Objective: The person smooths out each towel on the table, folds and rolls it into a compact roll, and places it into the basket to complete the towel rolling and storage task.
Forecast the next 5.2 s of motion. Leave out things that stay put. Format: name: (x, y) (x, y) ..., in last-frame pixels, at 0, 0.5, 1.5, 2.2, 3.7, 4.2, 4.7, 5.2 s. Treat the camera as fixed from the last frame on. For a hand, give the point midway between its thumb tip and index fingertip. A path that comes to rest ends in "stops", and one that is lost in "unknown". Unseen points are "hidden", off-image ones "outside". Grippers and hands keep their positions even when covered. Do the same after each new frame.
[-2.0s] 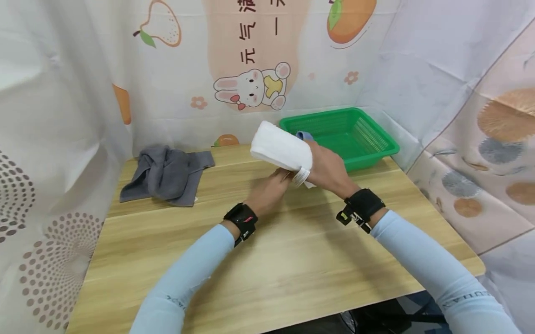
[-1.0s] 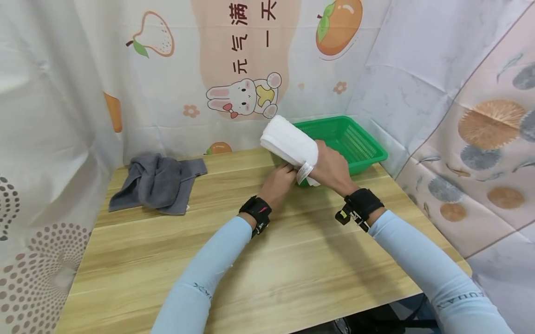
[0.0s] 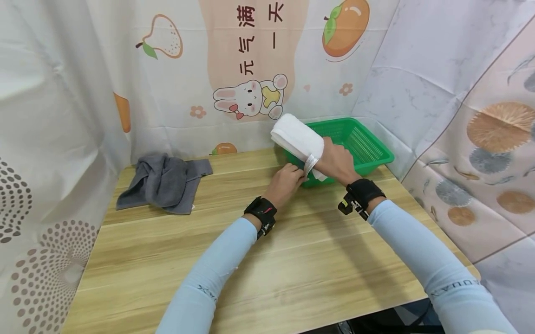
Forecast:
white towel: (298, 142) (301, 141) (313, 136) (322, 134) (322, 140) (321, 141) stops
right hand: (319, 152) (322, 149) (334, 146) (342, 145) (341, 150) (341, 152) stops

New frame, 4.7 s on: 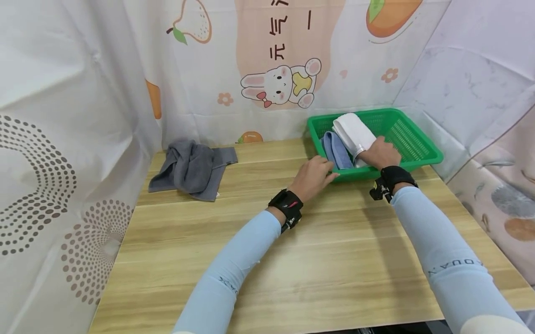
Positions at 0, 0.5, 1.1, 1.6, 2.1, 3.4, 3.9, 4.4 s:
white towel: (355, 136) (353, 137) (352, 139) (351, 139) (351, 139) (343, 140) (340, 133) (346, 150)
right hand: (376, 148) (375, 150) (370, 157) (371, 151) (367, 149) (358, 150) (343, 144) (287, 168)

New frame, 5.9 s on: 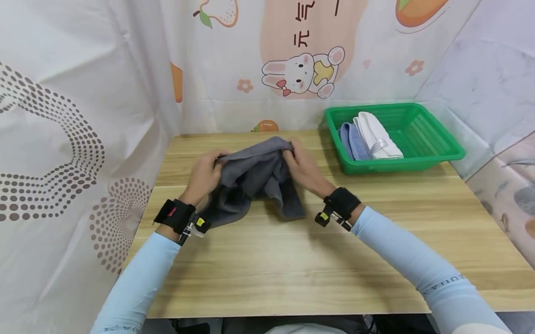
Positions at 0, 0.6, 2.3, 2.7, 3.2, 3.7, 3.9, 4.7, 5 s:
dark gray towel: (253, 176) (300, 191) (296, 183) (296, 212) (297, 218) (297, 221) (298, 221) (306, 221) (338, 216)
left hand: (233, 158) (197, 174) (127, 127) (172, 155) (174, 216) (183, 222) (186, 206) (228, 192) (267, 192)
right hand: (284, 153) (359, 180) unknown

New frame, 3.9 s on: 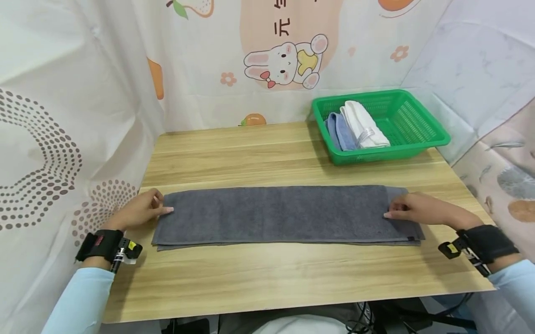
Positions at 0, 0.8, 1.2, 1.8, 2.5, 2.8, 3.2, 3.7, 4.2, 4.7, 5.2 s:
dark gray towel: (285, 216) (294, 216) (325, 209) (289, 213) (272, 210) (277, 214) (277, 215) (277, 215) (279, 200) stops
left hand: (171, 207) (213, 191) (252, 189) (231, 212) (214, 208) (219, 212) (231, 210) (259, 242) (285, 244) (266, 256) (265, 253)
right hand: (402, 220) (306, 198) (243, 200) (269, 183) (309, 174) (327, 183) (327, 186) (296, 174) (267, 159) (294, 228) (306, 243)

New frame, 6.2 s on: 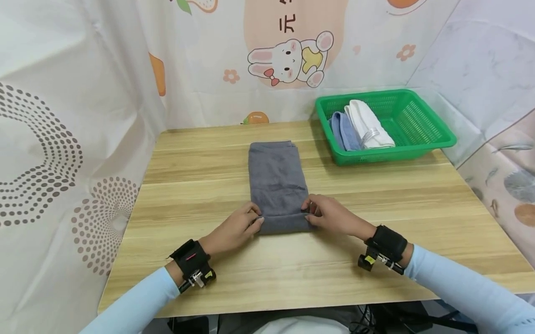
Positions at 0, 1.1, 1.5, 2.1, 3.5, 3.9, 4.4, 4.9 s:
dark gray towel: (279, 189) (279, 189) (278, 185) (278, 182) stops
left hand: (265, 227) (268, 229) (265, 214) (265, 209) (263, 200) stops
right hand: (310, 215) (310, 219) (307, 206) (309, 205) (309, 190) (307, 196) (312, 200) (308, 197)

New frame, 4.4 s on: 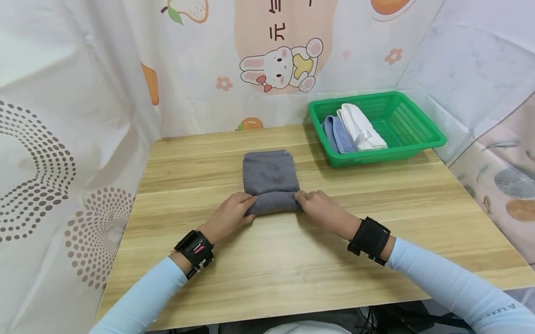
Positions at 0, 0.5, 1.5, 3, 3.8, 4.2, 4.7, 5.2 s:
left hand: (259, 208) (261, 207) (262, 205) (259, 194) (259, 199) (259, 198) (256, 194) (256, 202)
right hand: (307, 203) (304, 200) (299, 192) (295, 193) (291, 195) (291, 190) (289, 190) (291, 196)

